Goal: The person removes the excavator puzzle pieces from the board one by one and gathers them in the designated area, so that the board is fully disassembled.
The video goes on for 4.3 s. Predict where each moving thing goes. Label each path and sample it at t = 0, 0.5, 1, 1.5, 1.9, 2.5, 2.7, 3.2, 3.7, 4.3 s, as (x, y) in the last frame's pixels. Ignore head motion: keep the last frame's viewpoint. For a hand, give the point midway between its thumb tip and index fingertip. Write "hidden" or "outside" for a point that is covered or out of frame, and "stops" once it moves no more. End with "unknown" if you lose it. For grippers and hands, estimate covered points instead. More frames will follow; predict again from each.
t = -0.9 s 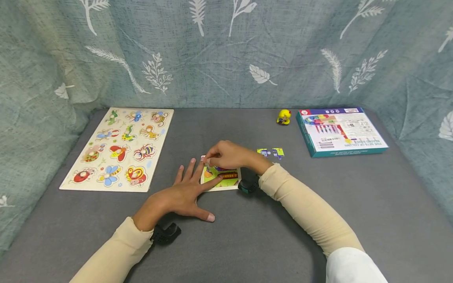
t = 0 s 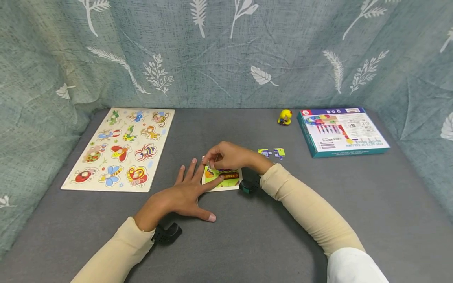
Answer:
green and orange puzzle piece: (211, 171) (211, 171) (213, 171) (222, 167) (231, 166) (243, 165) (246, 165) (250, 167) stops
right hand: (200, 165) (201, 167) (202, 164) (211, 160) (220, 159) (232, 160) (234, 159) (239, 161) stops

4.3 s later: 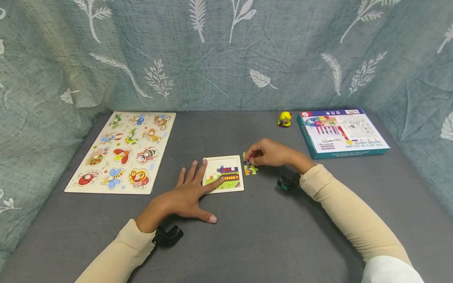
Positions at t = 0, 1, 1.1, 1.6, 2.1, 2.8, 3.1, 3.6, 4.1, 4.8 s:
right hand: (239, 161) (222, 161) (221, 162) (216, 163) (214, 163) (214, 163) (214, 163) (213, 161) (212, 162) (211, 165)

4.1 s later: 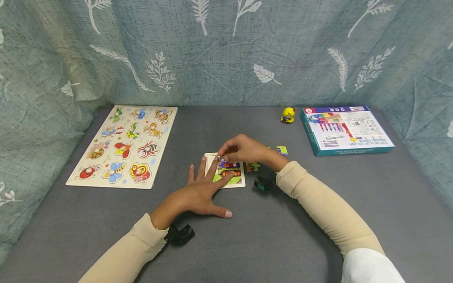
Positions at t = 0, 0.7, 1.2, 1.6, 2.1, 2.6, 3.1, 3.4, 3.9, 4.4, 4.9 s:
purple, blue and orange puzzle piece: (224, 167) (223, 167) (230, 163) (240, 161) (250, 160) (258, 160) (265, 161) (267, 163) stops
right hand: (214, 158) (213, 161) (220, 156) (229, 153) (239, 153) (247, 153) (252, 155) (255, 155) stops

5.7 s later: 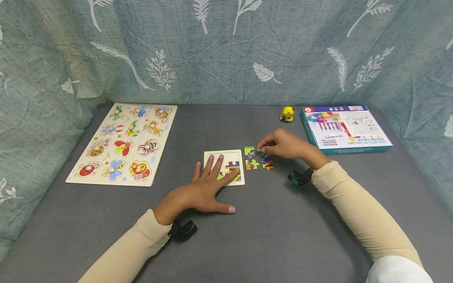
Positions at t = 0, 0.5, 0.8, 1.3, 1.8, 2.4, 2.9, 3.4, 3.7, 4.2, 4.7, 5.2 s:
purple striped puzzle piece: (234, 166) (234, 166) (234, 166) (234, 166) (234, 166) (234, 166) (234, 166) (234, 166) (233, 166) (233, 165) (238, 161) (246, 159)
right hand: (251, 149) (240, 151) (234, 153) (229, 155) (227, 157) (226, 158) (225, 158) (225, 157) (225, 160) (224, 161) (228, 156) (236, 154)

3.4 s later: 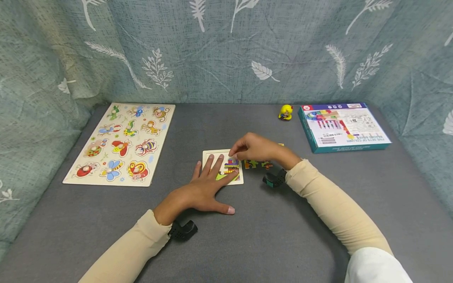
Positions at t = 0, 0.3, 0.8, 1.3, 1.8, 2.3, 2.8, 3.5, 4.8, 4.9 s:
purple striped puzzle piece: (232, 165) (232, 165) (232, 165) (237, 161) (245, 159) (252, 156) (261, 157) (272, 157) (283, 159) (283, 159)
right hand: (224, 157) (224, 159) (222, 161) (227, 156) (234, 153) (241, 151) (250, 151) (262, 153) (262, 146) (257, 147)

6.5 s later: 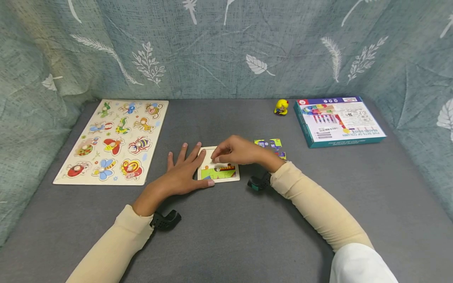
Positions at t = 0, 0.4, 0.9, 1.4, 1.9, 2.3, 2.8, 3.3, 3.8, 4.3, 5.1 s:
green and blue corner puzzle piece: (207, 173) (207, 173) (207, 173) (207, 173) (207, 173) (207, 173) (207, 172) (207, 172) (207, 171) (213, 166) (230, 163)
right hand: (206, 159) (203, 162) (201, 163) (201, 163) (200, 163) (200, 163) (198, 162) (197, 163) (199, 166) (203, 158) (220, 156)

